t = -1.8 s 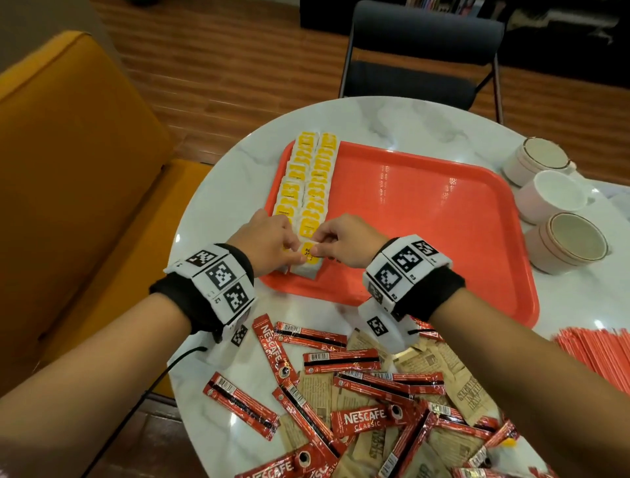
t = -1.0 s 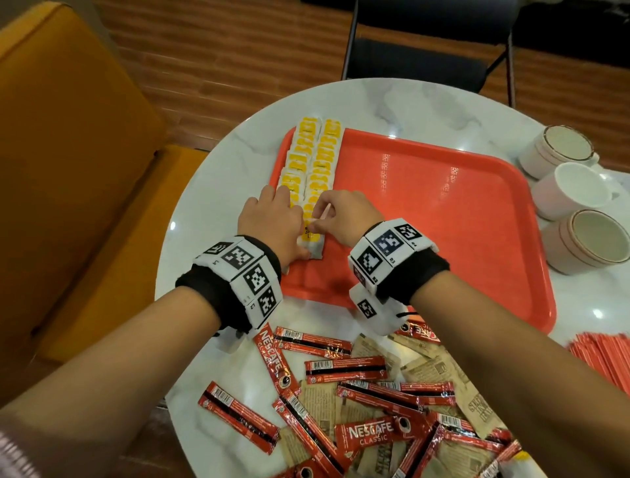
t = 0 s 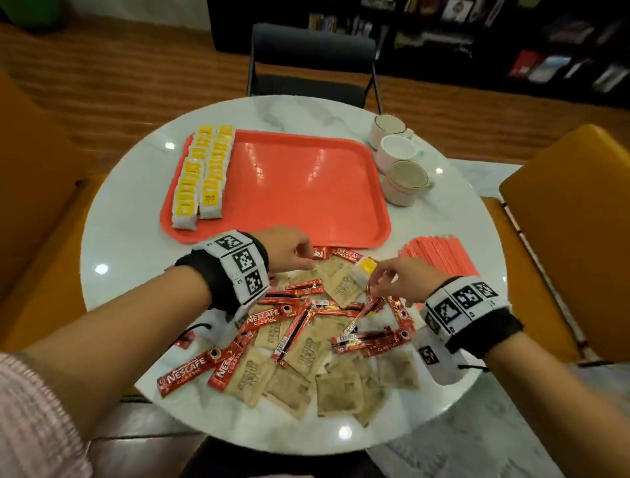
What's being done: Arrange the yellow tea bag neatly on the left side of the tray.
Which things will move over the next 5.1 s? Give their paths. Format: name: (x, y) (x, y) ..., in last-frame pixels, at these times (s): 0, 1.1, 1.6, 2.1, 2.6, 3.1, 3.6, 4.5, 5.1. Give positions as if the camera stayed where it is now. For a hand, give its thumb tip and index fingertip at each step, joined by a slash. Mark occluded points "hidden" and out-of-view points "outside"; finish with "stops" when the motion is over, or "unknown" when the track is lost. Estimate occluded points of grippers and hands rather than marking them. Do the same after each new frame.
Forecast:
yellow tea bag: hidden (380, 306) (314, 236) (210, 218) (198, 216) (205, 227) (206, 220) (212, 210) (214, 210)
yellow tea bag: (365, 269) (363, 273) (278, 236) (181, 222) (166, 215) (153, 211) hidden hidden hidden
left hand: (318, 263)/(310, 257) (366, 276)/(358, 268) (287, 230)/(281, 223) (207, 195)/(212, 210) (197, 216)/(194, 216) (183, 204)/(191, 212) (200, 218)/(200, 219) (219, 219)/(198, 210) (218, 216)/(204, 205)
right hand: (371, 289)/(368, 284) (374, 314)/(380, 302) (310, 246)/(320, 237) (209, 223)/(209, 214) (203, 211)/(204, 202) (209, 218)/(207, 218) (208, 210)/(207, 209) (211, 202)/(216, 199) (222, 207)/(223, 213)

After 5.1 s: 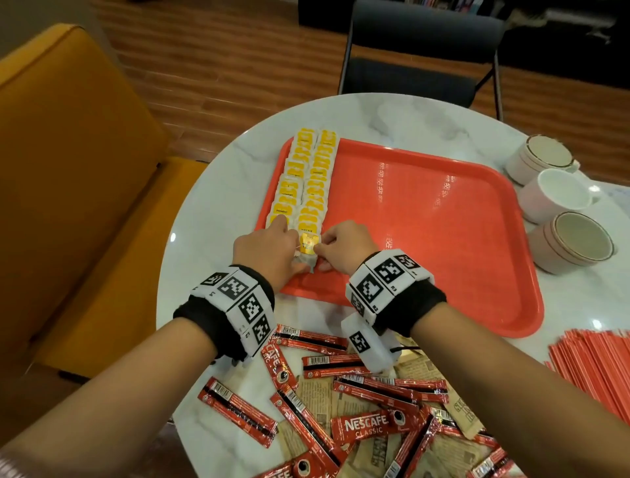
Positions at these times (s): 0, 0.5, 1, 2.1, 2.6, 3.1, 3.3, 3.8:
yellow tea bag: hidden (298, 251) (306, 270) (314, 289) (307, 271) (303, 262) stops
left hand: (313, 259)/(295, 238) (324, 271)/(315, 225) (306, 263)/(306, 261) (309, 284)/(310, 280) (302, 266)/(293, 263) (298, 261)/(283, 250) (306, 267)/(293, 251) (306, 266)/(296, 240)
right hand: (317, 244)/(315, 249) (294, 254)/(293, 244) (310, 266)/(315, 268) (316, 288)/(310, 293) (305, 278)/(309, 259) (305, 245)/(305, 247) (307, 241)/(306, 242) (319, 245)/(324, 238)

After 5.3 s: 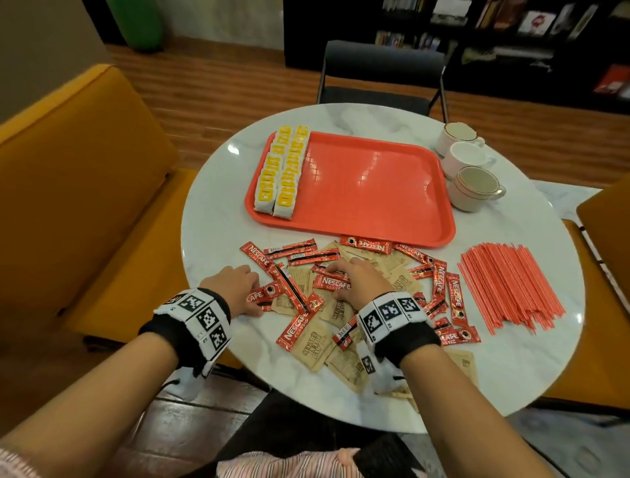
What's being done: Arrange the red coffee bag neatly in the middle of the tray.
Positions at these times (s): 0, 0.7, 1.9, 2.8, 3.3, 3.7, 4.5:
red Nescafe coffee stick: (333, 283) (332, 279) (364, 230) (392, 225) (362, 232) (361, 223) (339, 145)
red Nescafe coffee stick: (262, 302) (254, 304) (323, 244) (358, 257) (331, 249) (313, 230) (237, 179)
left hand: (265, 309)/(255, 289) (267, 306)/(254, 294) (323, 232)/(332, 237) (368, 231)/(380, 247) (349, 219)/(355, 231) (351, 220)/(348, 219) (270, 162)/(271, 168)
right hand: (331, 293)/(325, 269) (335, 293)/(336, 286) (339, 246)/(351, 245) (382, 233)/(390, 224) (370, 241)/(364, 217) (369, 229)/(364, 207) (355, 154)/(356, 152)

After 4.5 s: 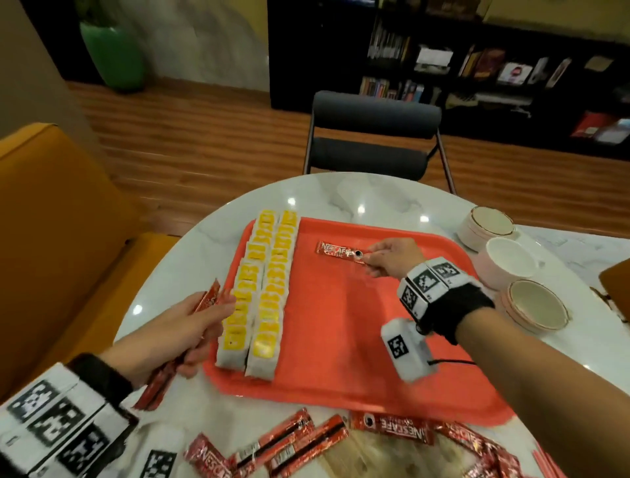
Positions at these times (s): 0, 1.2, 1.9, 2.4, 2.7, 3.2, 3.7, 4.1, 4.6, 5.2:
red Nescafe coffee stick: (341, 252) (317, 233) stops
red Nescafe coffee stick: hidden hidden (290, 250) (285, 253) (297, 259) (298, 256) (290, 243) (297, 238) (325, 247) (322, 249)
red Nescafe coffee stick: (179, 347) (214, 272) (248, 276) (236, 255) (250, 252) (255, 245) (245, 238) (262, 219) (248, 221) (244, 232)
left hand: (238, 301)/(240, 304) (255, 253)/(257, 254) (293, 253)/(281, 266) (273, 252)/(273, 238) (286, 253)/(282, 240) (284, 253)/(283, 243) (274, 242)/(274, 234) (283, 232)/(282, 223) (282, 207)/(272, 216) (269, 214)/(278, 209)
right hand: (362, 259)/(363, 255) (304, 226)/(306, 213) (300, 247)/(298, 243) (310, 247)/(306, 237) (316, 260)/(310, 254) (322, 262)/(314, 252) (313, 249)/(309, 230) (319, 245)/(321, 229) (351, 248)/(351, 243) (344, 252)/(348, 253)

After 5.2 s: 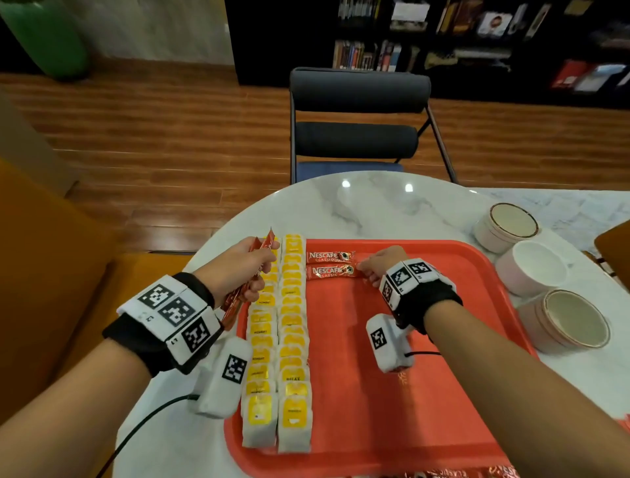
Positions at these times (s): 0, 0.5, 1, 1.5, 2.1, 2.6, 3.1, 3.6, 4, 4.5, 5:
red Nescafe coffee stick: hidden hidden (331, 299) (376, 314) (347, 298) (350, 281) (334, 279) stops
red Nescafe coffee stick: hidden hidden hidden hidden hidden hidden hidden hidden (277, 286) (341, 314) (367, 310)
red Nescafe coffee stick: (248, 279) (251, 281) (314, 299) (329, 313) (313, 284) (272, 257) (266, 255) (273, 257) (277, 280) (332, 322) (324, 292)
left hand: (274, 253)/(283, 244) (275, 256)/(280, 245) (340, 289)/(336, 296) (368, 321)/(360, 333) (342, 293)/(334, 297) (292, 251)/(297, 256) (284, 255)/(293, 255) (293, 260)/(299, 257) (298, 256)/(301, 248) (367, 283)/(353, 337) (346, 314)/(348, 299)
right hand: (356, 271)/(362, 273) (348, 261)/(360, 270) (359, 289)/(351, 270) (394, 311)/(401, 314) (364, 294)/(364, 283) (373, 291)/(376, 290) (356, 284)/(365, 281) (355, 273)/(367, 275) (360, 269)/(367, 271) (358, 303)/(365, 298) (393, 311)/(392, 296)

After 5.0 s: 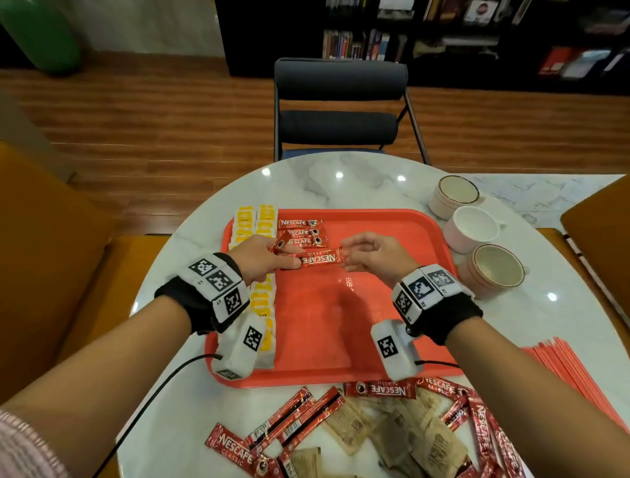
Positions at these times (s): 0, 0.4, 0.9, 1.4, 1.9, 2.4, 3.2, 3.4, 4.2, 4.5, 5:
red Nescafe coffee stick: (321, 258) (310, 251) (310, 262) (312, 254) (306, 253) (303, 254) (302, 255) (301, 255) (298, 254) hidden hidden
red Nescafe coffee stick: (285, 243) (286, 224) (291, 254) (253, 229) (250, 228) (252, 229) (252, 231) (252, 230) (263, 230) (289, 248) (298, 253)
left hand: (302, 260)/(306, 251) (311, 240)/(291, 243) (309, 264)/(304, 260) (267, 233)/(269, 234) (263, 233)/(268, 233) (267, 235)/(270, 234) (268, 233)/(270, 232) (268, 233)/(270, 232) (270, 237)/(276, 230) (298, 258)/(297, 273) (291, 246)/(288, 253)
right hand: (344, 260)/(341, 247) (314, 266)/(317, 266) (327, 254)/(334, 249) (332, 259)/(336, 259) (328, 254)/(329, 249) (327, 249)/(327, 250) (328, 246)/(329, 242) (324, 247)/(328, 243) (311, 252)/(329, 239) (294, 250)/(289, 238) (320, 270)/(325, 273)

